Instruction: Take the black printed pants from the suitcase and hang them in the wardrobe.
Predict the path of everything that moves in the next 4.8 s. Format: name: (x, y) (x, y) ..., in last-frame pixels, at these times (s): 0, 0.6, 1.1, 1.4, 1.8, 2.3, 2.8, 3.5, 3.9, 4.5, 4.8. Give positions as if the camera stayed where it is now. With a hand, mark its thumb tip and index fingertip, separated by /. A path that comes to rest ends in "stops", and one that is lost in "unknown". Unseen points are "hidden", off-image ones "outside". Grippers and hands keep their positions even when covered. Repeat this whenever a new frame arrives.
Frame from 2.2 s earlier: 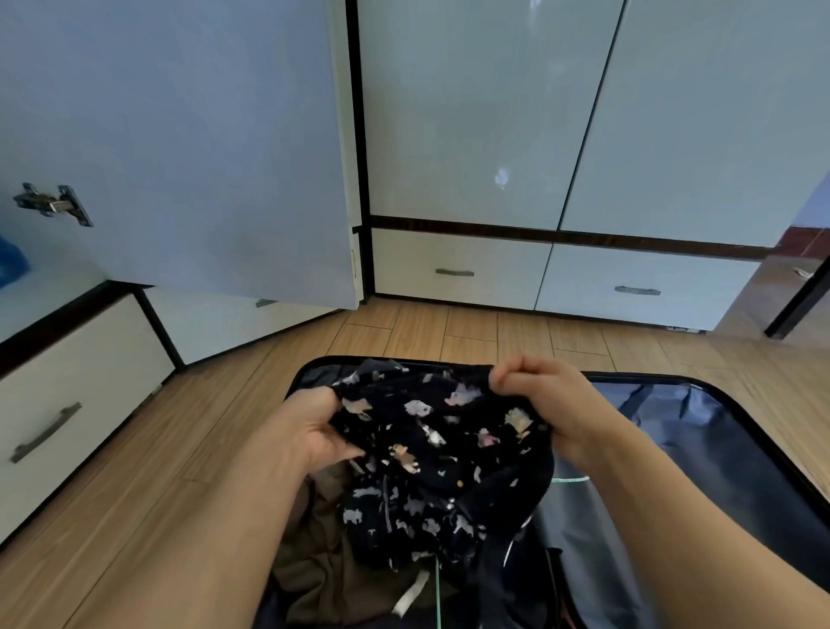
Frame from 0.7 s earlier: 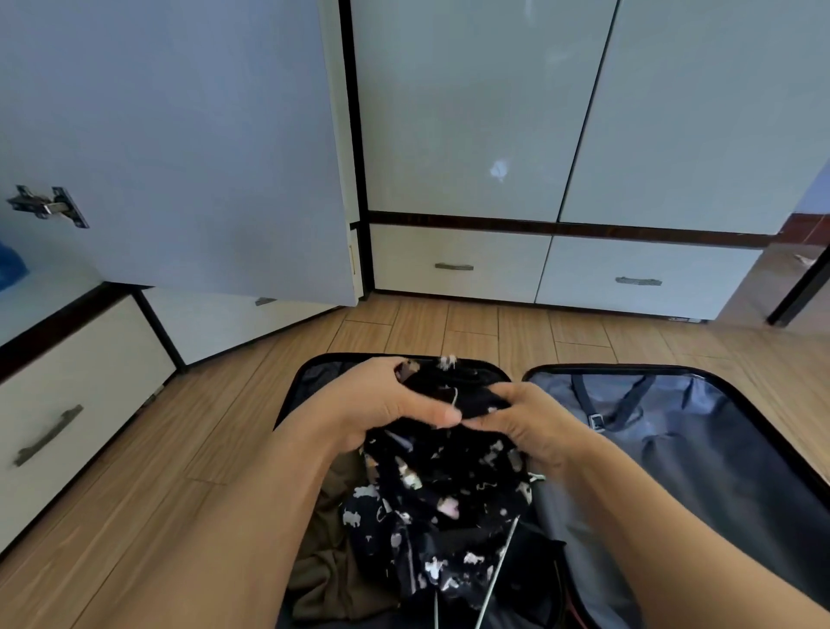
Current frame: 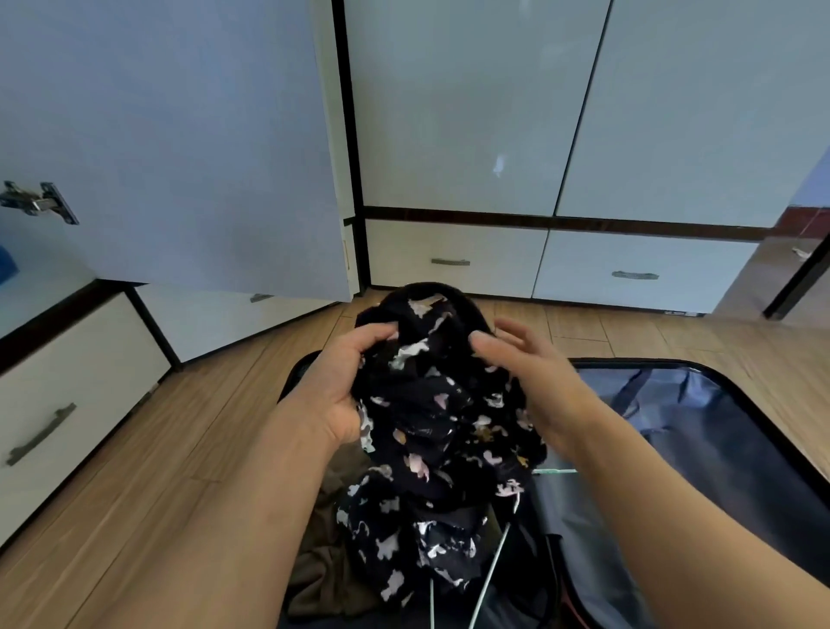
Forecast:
black animal-print pants: (438, 441) (449, 473) (446, 479) (457, 470) (451, 460) (445, 472) (462, 451) (439, 394) (416, 454) (402, 368) (422, 443)
left hand: (411, 331)/(432, 343) (398, 379)/(413, 375) (408, 382)/(422, 382) (433, 423)/(425, 425) (449, 392)/(461, 395) (427, 393)/(443, 393) (407, 369)/(389, 349) (288, 311)/(291, 292) (398, 389)/(368, 348) (318, 236)/(330, 228) (467, 365)/(474, 378)
right hand: (466, 343)/(480, 326) (446, 420)/(455, 410) (438, 435)/(439, 410) (489, 390)/(480, 393) (503, 393)/(493, 392) (475, 408)/(482, 385) (495, 365)/(468, 363) (533, 333)/(506, 325) (526, 305)/(505, 297) (482, 336)/(479, 342) (481, 316)/(462, 278)

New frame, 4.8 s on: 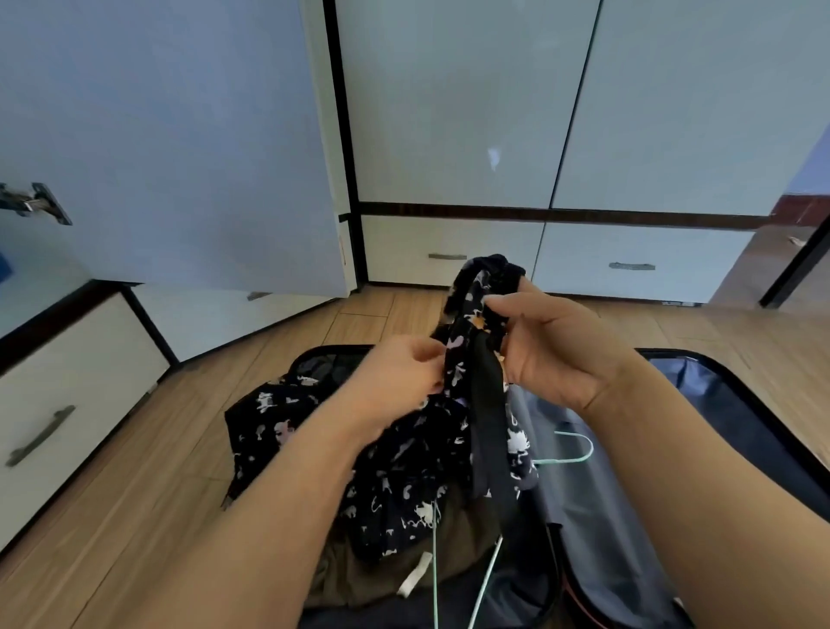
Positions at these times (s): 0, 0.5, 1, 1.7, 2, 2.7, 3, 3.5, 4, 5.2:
black animal-print pants: (421, 434) (447, 358) (424, 430) (413, 425) (418, 446) (412, 443) (412, 433) (417, 422) (417, 421) (421, 430)
left hand: (465, 357)/(472, 369) (439, 333)/(459, 330) (453, 329)/(471, 332) (417, 340)/(426, 346) (422, 317)/(438, 329) (416, 312)/(430, 320) (417, 406)/(414, 380) (450, 376)/(433, 354) (441, 387)/(433, 360) (411, 402)/(403, 385)
right hand: (477, 307)/(459, 270) (479, 309)/(477, 292) (481, 348)/(469, 338) (507, 384)/(525, 381) (424, 377)/(435, 380) (410, 395)/(420, 374) (508, 370)/(495, 362) (486, 360)/(479, 348) (481, 364)/(466, 364) (471, 380)/(459, 385)

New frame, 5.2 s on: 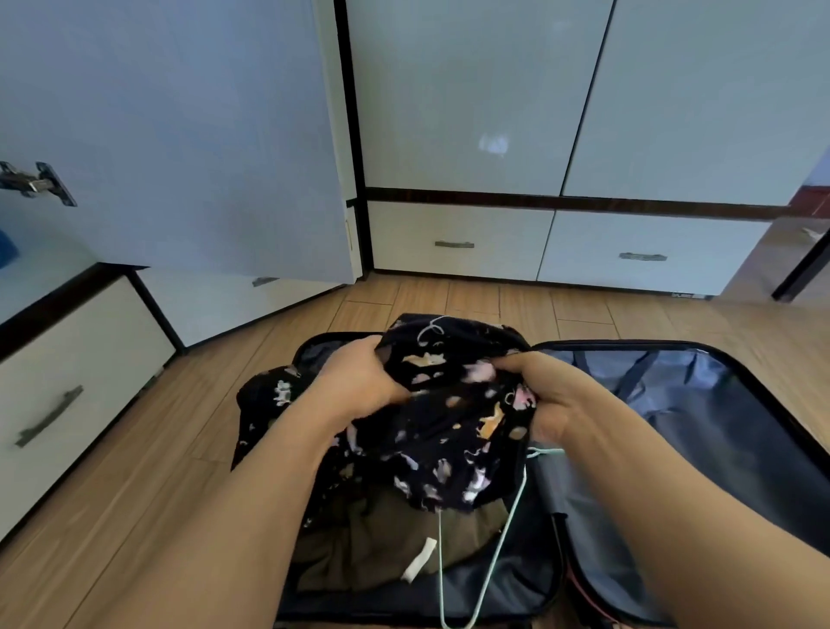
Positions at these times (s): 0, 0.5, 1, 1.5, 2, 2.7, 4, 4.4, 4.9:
black animal-print pants: (428, 418) (421, 421) (436, 402) (432, 378) (408, 457) (399, 341) outside outside outside
left hand: (419, 390)/(410, 372) (422, 371)/(417, 364) (445, 299)/(417, 299) (340, 274)/(351, 264) (179, 333)/(186, 316) (381, 113)/(418, 65) unknown
right hand: (480, 369)/(468, 374) (465, 374)/(454, 379) (495, 314)/(458, 322) (568, 284)/(515, 298) (608, 275)/(598, 277) (480, 104)/(408, 159) unknown

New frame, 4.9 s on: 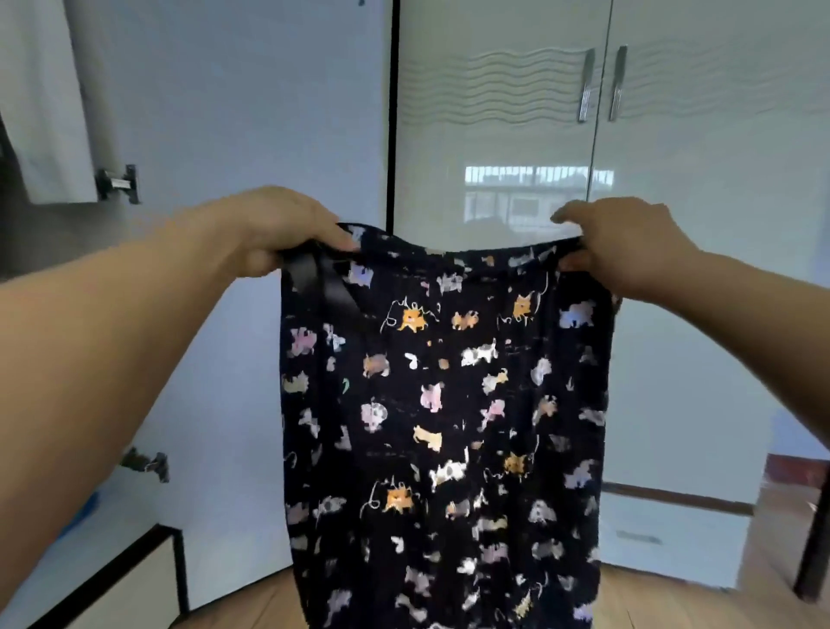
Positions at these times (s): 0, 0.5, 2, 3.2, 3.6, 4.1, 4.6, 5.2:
black animal-print pants: (447, 434) (458, 422) (480, 428) (429, 610) outside outside (498, 487) outside
left hand: (350, 250)/(348, 240) (329, 211)/(323, 218) (457, 128)/(454, 153) (434, 415)/(429, 393) (455, 571)/(455, 581) outside (408, 583)/(403, 608) outside
right hand: (561, 253)/(561, 219) (553, 223)/(573, 218) (461, 181)/(460, 164) (483, 391)/(478, 394) (548, 448)/(538, 441) (532, 546)/(517, 535) (545, 328)/(524, 325) outside

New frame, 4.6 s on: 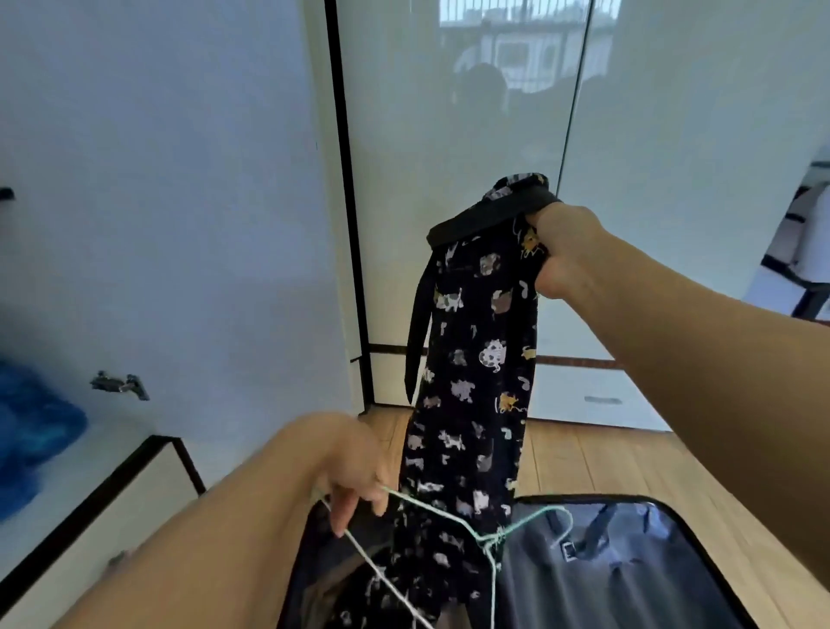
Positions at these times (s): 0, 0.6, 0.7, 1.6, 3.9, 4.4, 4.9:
black animal-print pants: (469, 396) outside outside hidden hidden hidden hidden
left hand: (382, 493)/(380, 509) outside unknown
right hand: (522, 227)/(499, 224) outside outside unknown

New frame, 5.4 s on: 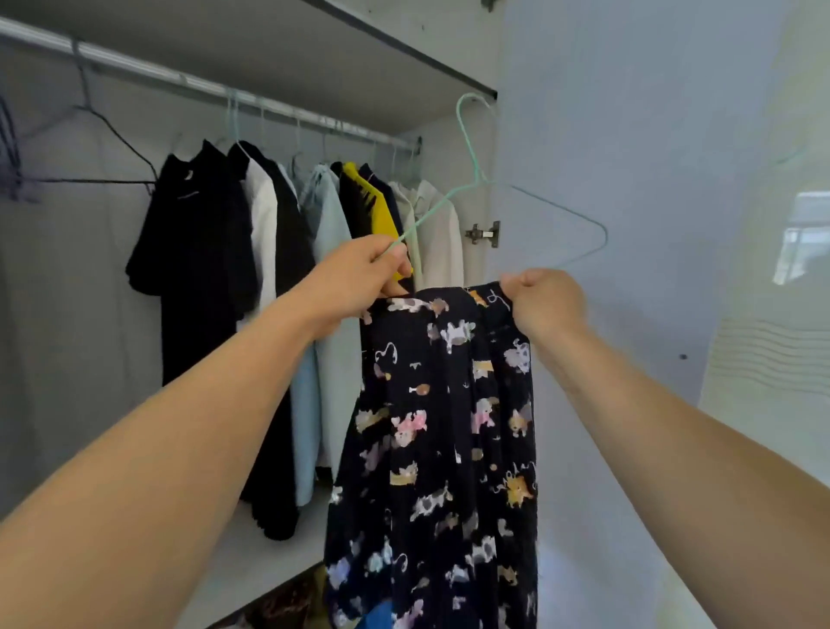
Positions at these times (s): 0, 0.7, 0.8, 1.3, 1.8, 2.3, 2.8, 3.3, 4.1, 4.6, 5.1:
black animal-print pants: (444, 454) (331, 427) (353, 427) (419, 427) (306, 394) (120, 399) (79, 348) (48, 311) (180, 272) (160, 275) (153, 283)
mint green wire hanger: (482, 231) (368, 236) (381, 230) (424, 235) (333, 196) (191, 162) (139, 157) (98, 153) (150, 94) (146, 123) (151, 156)
left hand: (400, 242)/(407, 272) (292, 252)/(298, 279) (308, 254)/(312, 282) (347, 232)/(353, 259) (259, 166)/(262, 202) (113, 88)/(129, 128) unknown
right hand: (504, 274)/(504, 302) (400, 256)/(404, 283) (403, 256)/(414, 282) (403, 265)/(434, 301) (350, 234)/(381, 269) (232, 179)/(256, 216) (217, 196)/(237, 218) (153, 148)/(163, 178) (182, 129)/(190, 154) (184, 132)/(197, 154) (155, 151)/(187, 156)

